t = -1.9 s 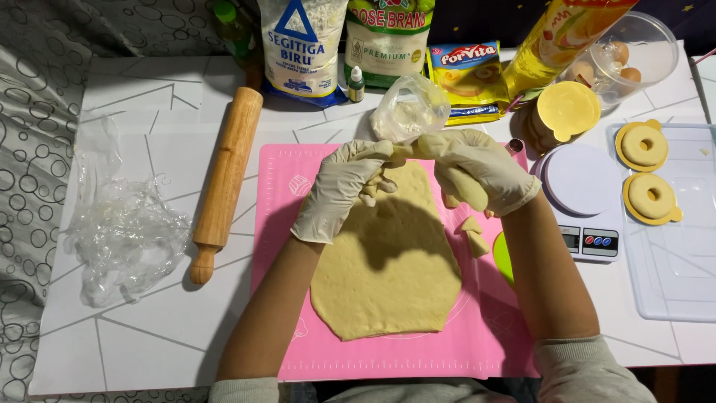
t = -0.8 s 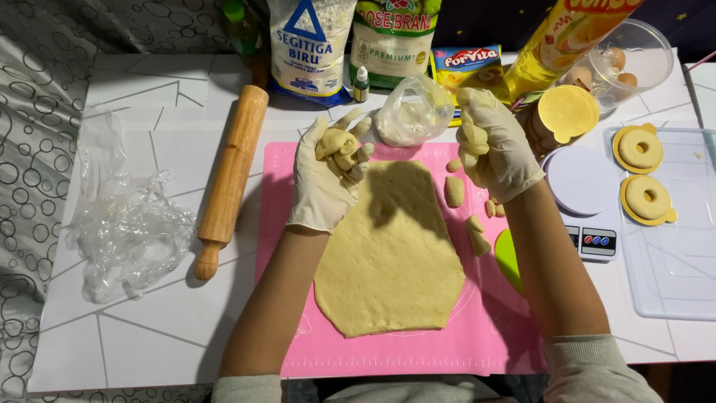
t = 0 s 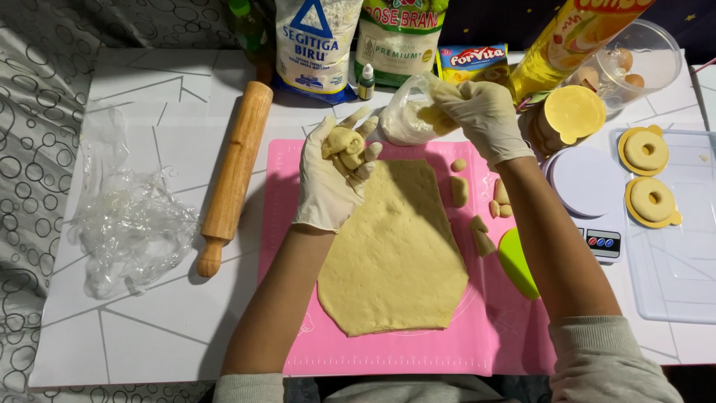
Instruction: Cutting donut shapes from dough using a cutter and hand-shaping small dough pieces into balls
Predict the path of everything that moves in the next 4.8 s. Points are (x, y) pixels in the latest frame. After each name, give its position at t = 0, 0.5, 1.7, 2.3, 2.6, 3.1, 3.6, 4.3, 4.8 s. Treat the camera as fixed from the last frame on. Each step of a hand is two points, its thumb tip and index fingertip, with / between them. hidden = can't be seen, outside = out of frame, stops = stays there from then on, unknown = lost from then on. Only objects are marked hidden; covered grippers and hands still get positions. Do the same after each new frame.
lump of dough scraps: (346, 146) (358, 137) (381, 155) (395, 161) (396, 168) (392, 173) (404, 154) (381, 156) (390, 166)
strip of dough: (439, 114) hidden (421, 118) hidden hidden hidden hidden hidden hidden
left hand: (327, 121)/(360, 109) (333, 128)/(354, 100) (364, 140)/(383, 128) (382, 136)/(394, 141) (389, 136)/(395, 142) (390, 143)/(400, 143) (402, 155)/(403, 140) (356, 140)/(383, 124) (382, 145)/(385, 140)
right hand: (436, 89)/(446, 97) (410, 133)/(406, 128) (424, 125)/(418, 108) (408, 168)/(399, 160) (406, 179)/(381, 161) (389, 187)/(386, 178) (412, 124)/(409, 136) (420, 127)/(416, 124) (399, 185)/(396, 187)

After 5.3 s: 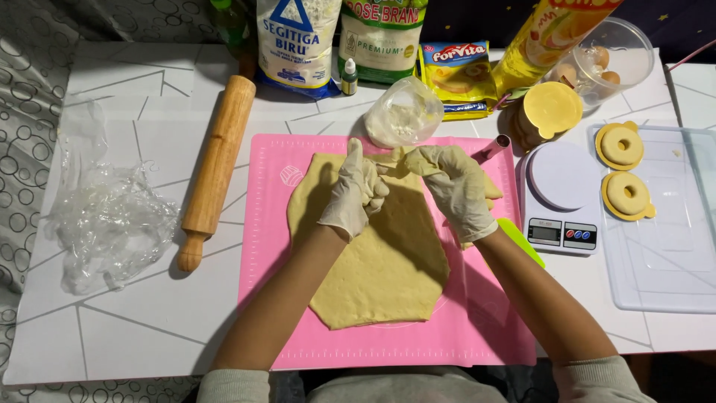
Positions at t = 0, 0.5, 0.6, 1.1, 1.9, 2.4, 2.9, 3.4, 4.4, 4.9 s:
lump of dough scraps: (386, 168) (381, 182) (384, 183) (391, 186) (384, 169) (393, 175) (389, 172) (430, 128) (411, 155) (359, 156)
left hand: (353, 140)/(387, 170) (375, 154)/(376, 150) (375, 160)/(375, 170) (365, 161)/(378, 160) (374, 149)/(392, 147) (383, 151)/(384, 162) (370, 155)/(380, 160) (365, 103)/(389, 104) (376, 130)/(397, 141) (339, 118)/(366, 161)
right hand: (393, 168)/(400, 154) (377, 179)/(382, 165) (373, 189)/(378, 160) (399, 157)/(400, 177) (407, 153)/(405, 163) (410, 159)/(408, 162) (359, 174)/(377, 132) (442, 77)/(428, 75) (430, 118)/(415, 130) (448, 112)/(444, 114)

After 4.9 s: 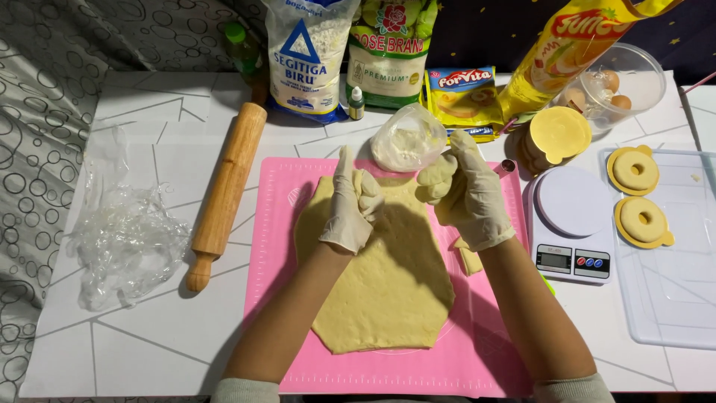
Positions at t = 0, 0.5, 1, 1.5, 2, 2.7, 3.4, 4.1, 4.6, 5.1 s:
lump of dough scraps: (362, 185) (382, 177) (375, 185) (375, 187) (367, 172) (379, 173) (436, 169) (428, 176) (446, 170) (441, 173)
left hand: (343, 148)/(370, 189) (361, 158)/(384, 153) (370, 153)/(382, 153) (382, 153)/(383, 151) (369, 149)/(381, 146) (342, 149)/(368, 167) (354, 145)/(393, 144) (370, 139)/(374, 115) (396, 167)/(400, 152) (395, 201)/(389, 198)
right hand: (450, 143)/(446, 144) (418, 143)/(420, 157) (441, 154)/(430, 166) (432, 141)/(402, 151) (481, 138)/(417, 122) (405, 175)/(407, 149) (459, 128)/(419, 133) (441, 144)/(421, 142) (462, 126)/(456, 164) (459, 135)/(435, 144)

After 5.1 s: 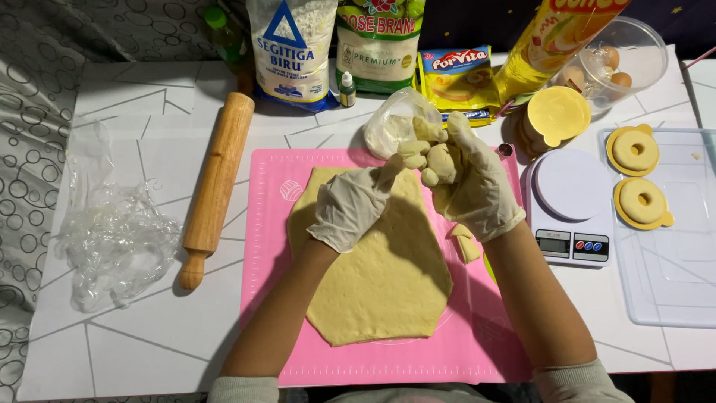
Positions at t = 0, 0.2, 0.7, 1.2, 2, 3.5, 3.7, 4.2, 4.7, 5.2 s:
lump of dough scraps: (436, 161) (424, 158) (409, 172) (405, 172) (393, 173) (400, 169) (403, 165) (410, 179) (417, 182) (427, 186)
left hand: (390, 191)/(385, 188) (379, 172)/(387, 168) (372, 171)/(368, 156) (372, 150)/(382, 141) (355, 139)/(379, 164) (379, 139)/(393, 149) (389, 145)/(396, 151) (395, 148)/(406, 149) (385, 144)/(404, 147) (391, 146)/(406, 148)
right hand: (455, 120)/(430, 131) (422, 141)/(414, 126) (414, 143)/(410, 142) (417, 133)/(408, 146) (419, 142)/(428, 147) (397, 186)/(378, 145) (416, 173)/(401, 141) (424, 129)/(431, 174) (429, 140)/(421, 172) (415, 142)/(397, 153)

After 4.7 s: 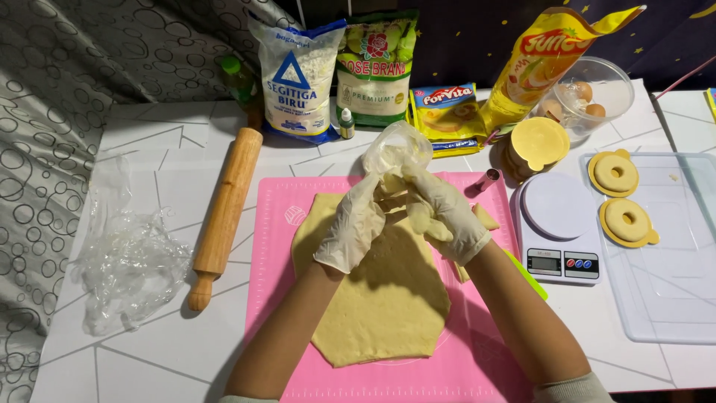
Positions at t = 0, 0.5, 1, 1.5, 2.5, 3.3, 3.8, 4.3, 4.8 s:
lump of dough scraps: (412, 204) (419, 206) (401, 195) (355, 197) stops
left hand: (381, 170)/(399, 172) (387, 172)/(400, 173) (374, 172)/(395, 171) (342, 164)/(366, 193) (336, 153)/(379, 160) (350, 159)/(367, 189) (342, 161)/(378, 178) (353, 161)/(365, 207) (348, 162)/(369, 193)
right hand: (421, 165)/(415, 194) (407, 167)/(392, 177) (422, 157)/(413, 173) (444, 158)/(442, 152) stops

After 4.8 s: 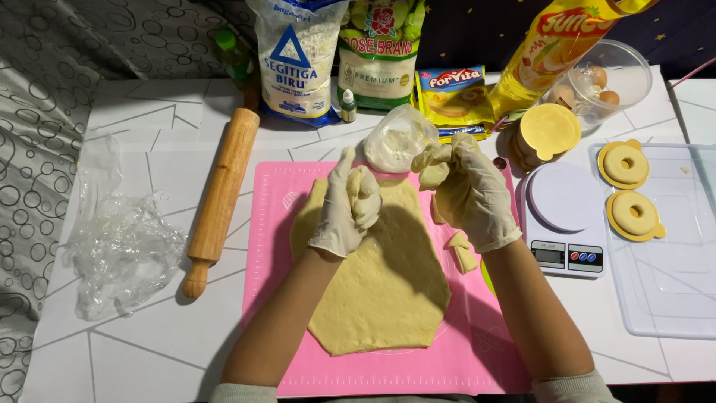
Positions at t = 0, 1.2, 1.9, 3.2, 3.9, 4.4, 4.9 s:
lump of dough scraps: (358, 185) (382, 174) (405, 184) (403, 174) stops
left hand: (348, 149)/(370, 182) (373, 156)/(382, 143) (405, 171)/(410, 164) (407, 188)/(397, 153) (397, 157)/(394, 167) (385, 156)/(386, 170) (391, 170)/(390, 159)
right hand: (452, 144)/(448, 144) (442, 144)/(440, 150) (393, 199)/(399, 153) (408, 201)/(404, 148) (415, 163)/(418, 168) (419, 151)/(424, 152) (405, 173)/(414, 156)

